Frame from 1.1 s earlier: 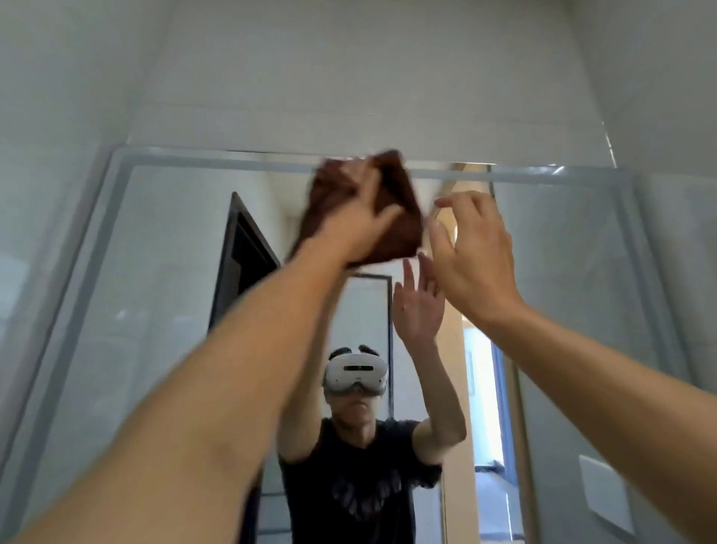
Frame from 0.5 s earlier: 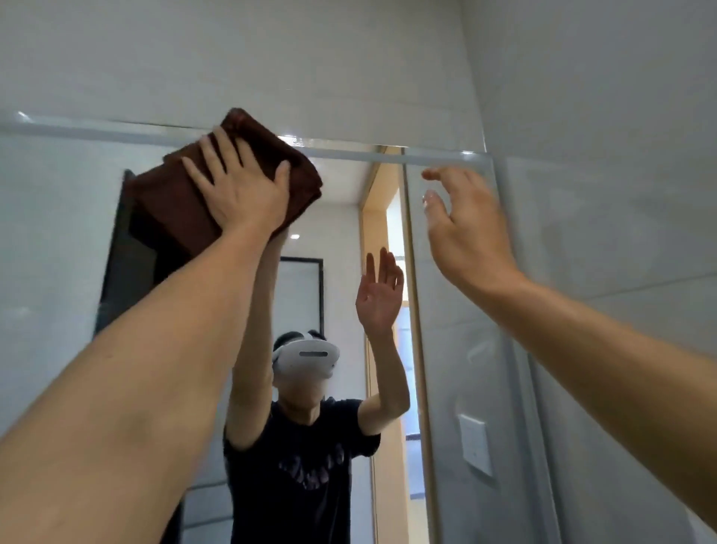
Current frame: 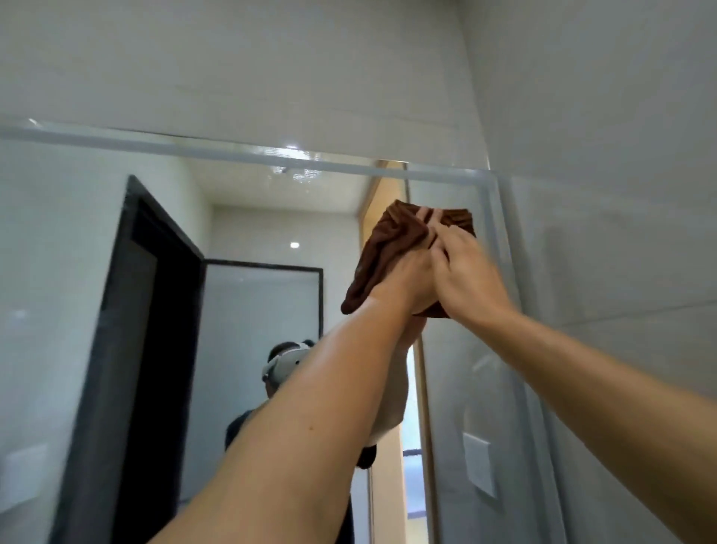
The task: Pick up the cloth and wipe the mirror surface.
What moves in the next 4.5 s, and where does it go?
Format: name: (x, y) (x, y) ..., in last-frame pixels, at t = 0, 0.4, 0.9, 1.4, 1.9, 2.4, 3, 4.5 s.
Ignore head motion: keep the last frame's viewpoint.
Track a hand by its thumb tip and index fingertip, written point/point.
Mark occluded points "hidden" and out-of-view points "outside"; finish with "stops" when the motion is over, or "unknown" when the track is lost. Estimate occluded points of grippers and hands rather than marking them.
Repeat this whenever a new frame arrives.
brown cloth: (406, 256) (120, 230) (91, 315) (279, 443) outside (416, 509) outside outside
left hand: (455, 270)/(452, 217) (170, 227)/(139, 187) (153, 283)/(98, 262) (303, 447)/(292, 392) outside (470, 526)/(450, 471) outside outside
right hand: (435, 246)/(434, 219) (184, 238)/(190, 205) (181, 278)/(177, 239) (232, 315)/(242, 280) (150, 333)/(158, 292) (315, 365)/(311, 315) (259, 439)/(260, 393) outside

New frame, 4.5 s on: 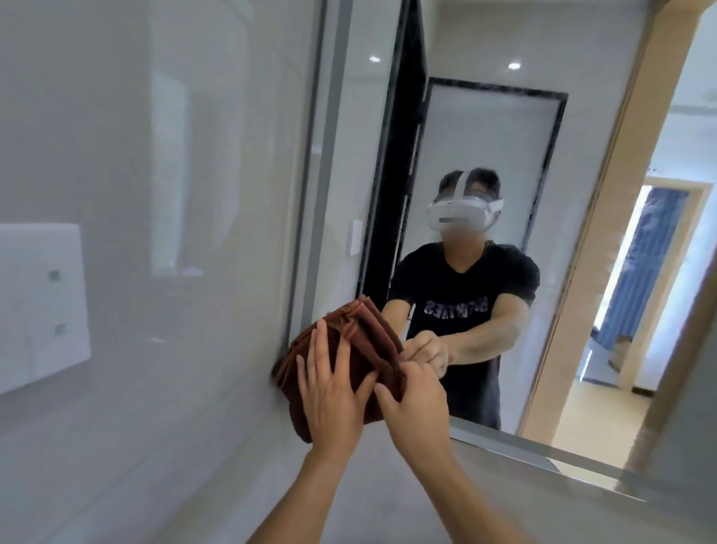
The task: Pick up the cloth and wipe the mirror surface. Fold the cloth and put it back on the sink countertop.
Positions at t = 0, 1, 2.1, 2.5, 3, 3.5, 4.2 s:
brown cloth: (342, 368) (580, 421) outside outside outside outside outside
left hand: (374, 365)/(345, 331) (531, 321)/(540, 313) (281, 439)/(309, 443) outside/(208, 539) outside outside outside
right hand: (380, 380)/(386, 370) (636, 333)/(655, 332) (431, 488)/(412, 474) outside outside outside outside

